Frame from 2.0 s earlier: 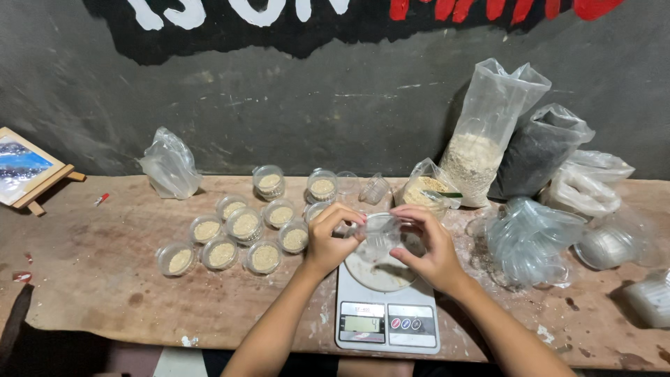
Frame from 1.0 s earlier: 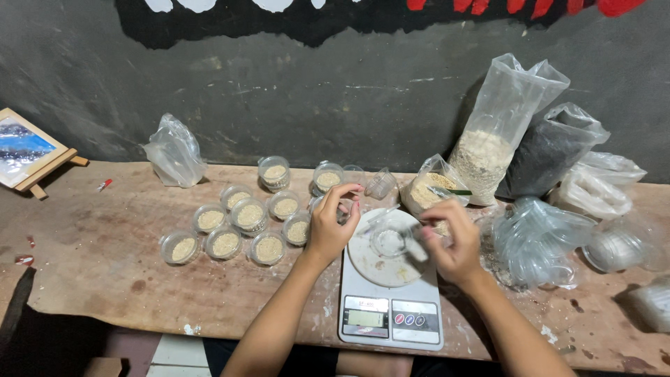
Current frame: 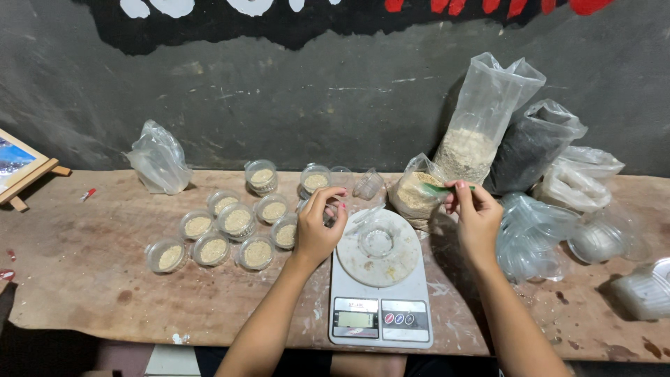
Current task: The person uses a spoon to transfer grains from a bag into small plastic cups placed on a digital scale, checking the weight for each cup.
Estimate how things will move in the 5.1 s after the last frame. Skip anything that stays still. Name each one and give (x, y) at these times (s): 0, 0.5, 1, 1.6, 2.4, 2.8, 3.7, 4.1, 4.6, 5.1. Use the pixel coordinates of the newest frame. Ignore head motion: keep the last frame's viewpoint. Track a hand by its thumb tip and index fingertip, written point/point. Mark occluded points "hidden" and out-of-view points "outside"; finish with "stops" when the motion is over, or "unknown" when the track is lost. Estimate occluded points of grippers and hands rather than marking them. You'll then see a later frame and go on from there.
green plastic spoon: (446, 188) (453, 188) (401, 225) (405, 220) (406, 219) (446, 181) (446, 188) (451, 186) (411, 220) (409, 219)
right hand: (461, 182)/(448, 183) (479, 181)/(462, 181) (415, 211)/(404, 218) (423, 207)/(409, 213) (432, 213)/(413, 217) (472, 199)/(456, 185) (466, 184)/(448, 184) (483, 186)/(464, 181) (440, 205)/(421, 212) (434, 212)/(419, 217)

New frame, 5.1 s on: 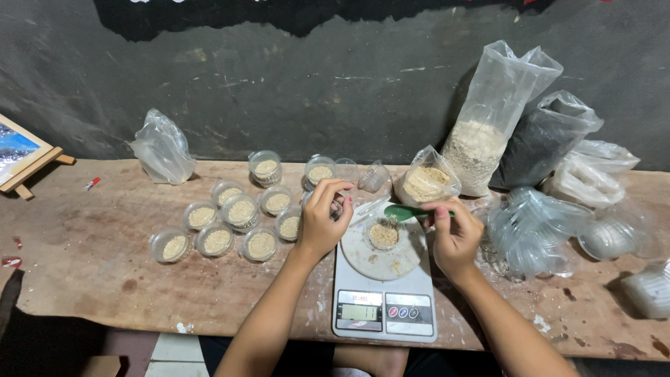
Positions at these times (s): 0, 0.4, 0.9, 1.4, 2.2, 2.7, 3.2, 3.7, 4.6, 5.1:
green plastic spoon: (414, 212) (437, 197) (463, 172) (451, 187) (444, 196) (415, 214) (414, 214) (449, 197) (455, 184) (443, 197)
right hand: (440, 205)/(424, 210) (472, 187)/(450, 191) (493, 176)/(477, 170) (475, 178)/(457, 183) (473, 184)/(453, 187) (436, 202)/(421, 207) (438, 208)/(421, 210) (487, 200)/(465, 197) (482, 180)/(464, 182) (480, 189)/(459, 191)

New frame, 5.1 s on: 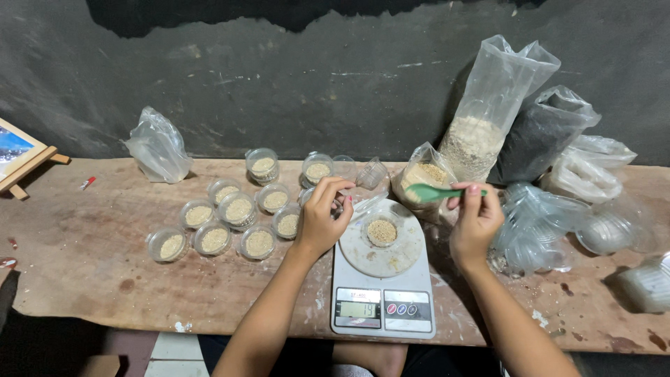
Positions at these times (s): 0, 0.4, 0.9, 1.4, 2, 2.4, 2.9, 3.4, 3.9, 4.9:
green plastic spoon: (441, 193) (406, 217) (414, 212) (460, 176) (450, 178) (456, 181) (412, 215) (460, 177) stops
left hand: (347, 197)/(354, 188) (347, 197)/(354, 187) (346, 197)/(353, 188) (347, 196)/(354, 188) (351, 210)/(355, 188) (354, 210)/(356, 190) (355, 209)/(355, 191) (350, 218)/(356, 192) stops
right hand: (477, 184)/(456, 187) (426, 217)/(412, 217) (442, 214)/(424, 213) (482, 197)/(467, 185) (465, 174)/(451, 176) (492, 180)/(471, 178) (439, 216)/(424, 216) (488, 187)/(472, 179) (495, 176)/(479, 173) (484, 181)/(468, 174)

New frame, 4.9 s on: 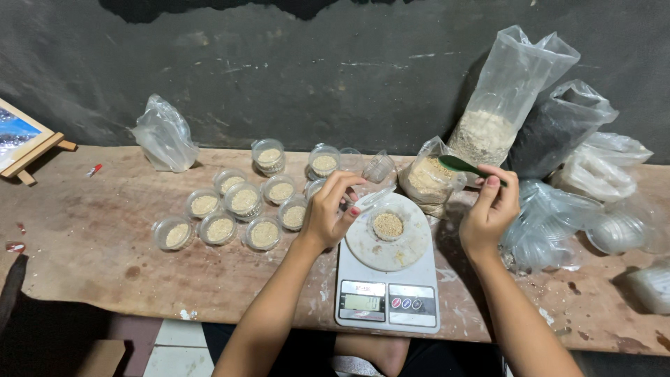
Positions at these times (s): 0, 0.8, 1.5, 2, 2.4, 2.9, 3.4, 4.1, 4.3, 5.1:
clear plastic cup with hinged lid: (387, 225) (387, 225) (385, 218) (390, 211) (391, 216) (393, 217) (393, 217) (392, 217) (393, 216) (189, 261)
green plastic spoon: (469, 169) (448, 174) stops
left hand: (359, 209)/(364, 184) (390, 254)/(372, 176) (390, 236)/(386, 192) (390, 243)/(382, 179) (383, 217)/(386, 196) (382, 215)/(389, 203) (383, 211)/(392, 202) (381, 211)/(392, 204) (384, 212)/(394, 202) (209, 263)/(199, 259)
right hand: (497, 177)/(480, 169) (472, 176)/(493, 154) (385, 243)/(418, 175) (397, 219)/(399, 203) (393, 224)/(400, 204) (390, 225)/(391, 207) (392, 229)/(394, 208) (391, 227)/(392, 207) (391, 225)/(393, 199) (417, 205)/(418, 193)

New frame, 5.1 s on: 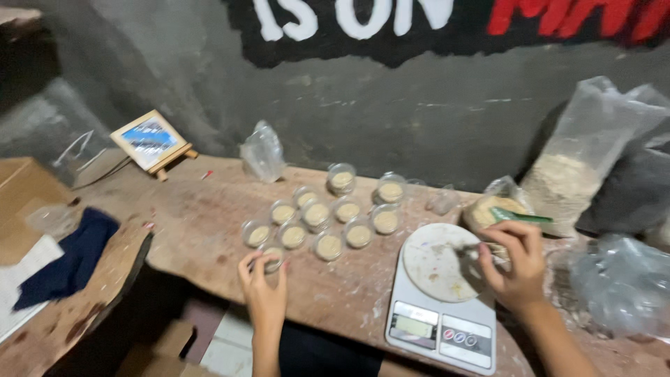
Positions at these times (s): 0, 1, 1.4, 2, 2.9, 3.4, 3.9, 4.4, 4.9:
green plastic spoon: (518, 217) (518, 217) (518, 217) (518, 217) (518, 217) (518, 217) (519, 206) (514, 204) (528, 206)
clear plastic cup with hinged lid: hidden hidden hidden hidden (492, 219) (447, 197) (460, 214) (473, 215) (457, 226)
left hand: (284, 266)/(278, 260) (429, 230)/(434, 222) (429, 230)/(434, 220) (431, 232)/(434, 224) (490, 258)/(496, 209) (456, 212)/(432, 172) (468, 231)/(458, 195) (477, 227)/(465, 201) (474, 242)/(457, 203)
right hand: (483, 242)/(485, 230) (543, 244)/(536, 232) outside (657, 276)/(657, 262) (499, 227)/(510, 197) (515, 207)/(544, 198) (530, 202)/(517, 203) (528, 204)/(511, 200) (542, 205)/(528, 201)

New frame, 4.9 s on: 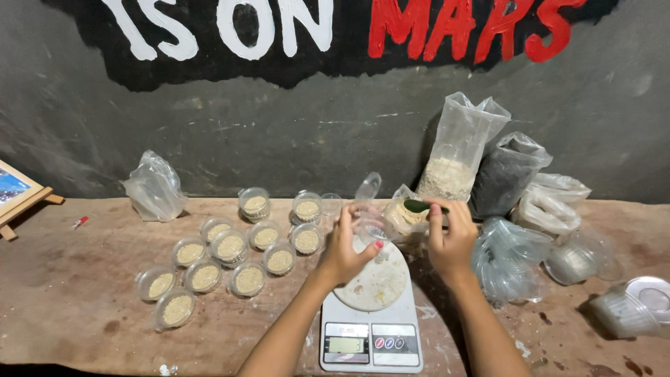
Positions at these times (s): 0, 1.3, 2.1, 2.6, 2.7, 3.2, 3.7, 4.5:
green plastic spoon: (426, 206) (432, 209) (413, 213) (421, 213) (426, 214) (438, 207) (409, 219) (422, 214)
left hand: (387, 247)/(368, 213) (384, 248)/(360, 200) (386, 253)/(355, 191) (373, 243)/(338, 186) (375, 243)/(339, 188) (383, 254)/(354, 194) (386, 255)/(356, 194) (379, 248)/(347, 192)
right hand: (435, 204)/(425, 202) (453, 203)/(439, 206) (437, 220)/(419, 218) (431, 202)/(425, 212) (432, 203)/(420, 215) (462, 199)/(445, 205) (427, 215)/(414, 218) (431, 204)/(425, 211)

